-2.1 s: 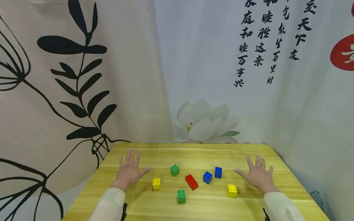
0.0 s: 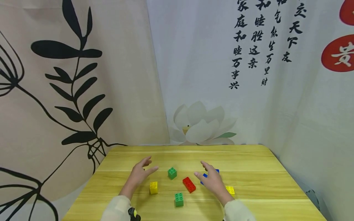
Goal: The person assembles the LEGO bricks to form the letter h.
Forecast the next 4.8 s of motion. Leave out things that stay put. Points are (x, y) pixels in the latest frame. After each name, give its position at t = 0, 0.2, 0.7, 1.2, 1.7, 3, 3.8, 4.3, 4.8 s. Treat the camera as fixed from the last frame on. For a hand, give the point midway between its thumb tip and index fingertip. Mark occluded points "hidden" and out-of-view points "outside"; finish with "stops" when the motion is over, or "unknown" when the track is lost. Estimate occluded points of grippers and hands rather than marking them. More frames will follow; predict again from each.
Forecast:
yellow square brick: (154, 187) (154, 187) (154, 187) (154, 187) (154, 187) (154, 186) (166, 186) (173, 190) (176, 192)
left hand: (151, 160) (150, 163) (149, 171) (147, 179) (149, 183) (150, 184) (163, 184) (170, 188) (173, 190)
right hand: (194, 166) (192, 170) (183, 183) (181, 186) (176, 195) (175, 197) stops

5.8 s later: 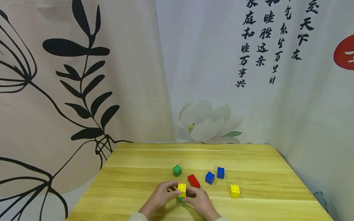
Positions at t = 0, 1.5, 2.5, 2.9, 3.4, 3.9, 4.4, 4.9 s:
yellow square brick: (182, 190) (161, 181) stops
green square brick: (181, 200) (162, 190) stops
left hand: (179, 188) (158, 173) (175, 156) (186, 158) (198, 164) (204, 170) (206, 172) (206, 175)
right hand: (179, 195) (187, 189) (212, 172) (227, 172) (237, 181) (234, 188) stops

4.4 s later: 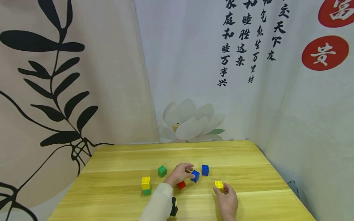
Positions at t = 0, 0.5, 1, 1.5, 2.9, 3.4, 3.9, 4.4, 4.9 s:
blue square brick: (195, 176) (195, 176) (194, 172) (192, 171) (196, 179) (200, 181) stops
yellow square brick: (219, 186) (219, 186) (216, 185) (207, 185) (201, 188) (201, 190) stops
left hand: (191, 171) (192, 174) (191, 170) (189, 170) (192, 177) (196, 179) (197, 180) stops
right hand: (217, 186) (217, 186) (214, 185) (206, 185) (200, 185) stops

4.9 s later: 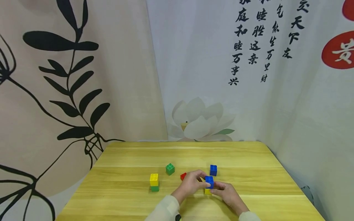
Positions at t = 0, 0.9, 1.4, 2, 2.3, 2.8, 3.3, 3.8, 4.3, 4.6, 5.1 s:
long red brick: (183, 176) (183, 176) (183, 176) (183, 176) (183, 176) (183, 176) (183, 176) (183, 176) (186, 182) stops
left hand: (206, 181) (206, 182) (205, 180) (192, 166) (182, 158) (167, 155) (155, 158) (149, 165) (150, 170) (151, 171) (151, 175)
right hand: (207, 186) (206, 187) (209, 186) (210, 173) (207, 168) (197, 162) (187, 166) (183, 178) (186, 180) stops

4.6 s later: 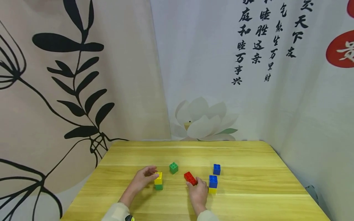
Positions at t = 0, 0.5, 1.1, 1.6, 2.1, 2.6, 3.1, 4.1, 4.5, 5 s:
yellow square brick: (158, 178) (158, 178) (159, 178) (159, 179) (171, 179) (188, 179) (198, 180) (203, 181) stops
green square brick: (159, 187) (159, 187) (159, 187) (160, 187) (171, 187) (187, 188) (197, 189) (201, 190) stops
long red brick: (190, 179) (191, 178) (191, 179) (186, 176) (192, 167) (211, 166) (215, 169) (212, 174) (210, 176) (209, 176)
left hand: (154, 170) (155, 174) (155, 175) (156, 176) (167, 175) (183, 176) (193, 177) (198, 178) stops
right hand: (189, 180) (189, 180) (189, 181) (184, 177) (190, 168) (209, 165) (212, 168) (209, 172) (207, 173) (206, 174)

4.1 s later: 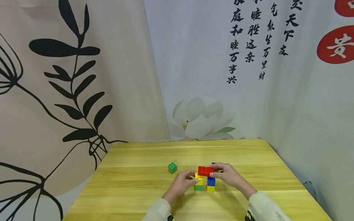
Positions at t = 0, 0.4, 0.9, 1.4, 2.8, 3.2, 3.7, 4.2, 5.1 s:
blue square brick: (211, 181) (211, 181) (211, 181) (211, 181) (212, 181) (212, 182) (210, 181) (204, 181) (204, 181)
yellow square brick: (211, 188) (211, 188) (211, 188) (211, 188) (211, 189) (211, 188) (209, 188) (204, 188) (204, 188)
long red brick: (206, 171) (204, 173) (203, 174) (203, 174) (204, 175) (204, 175) (202, 174) (196, 175) (196, 175)
left hand: (195, 177) (195, 176) (196, 176) (196, 177) (196, 174) (196, 174) (195, 175) (186, 175) (168, 166)

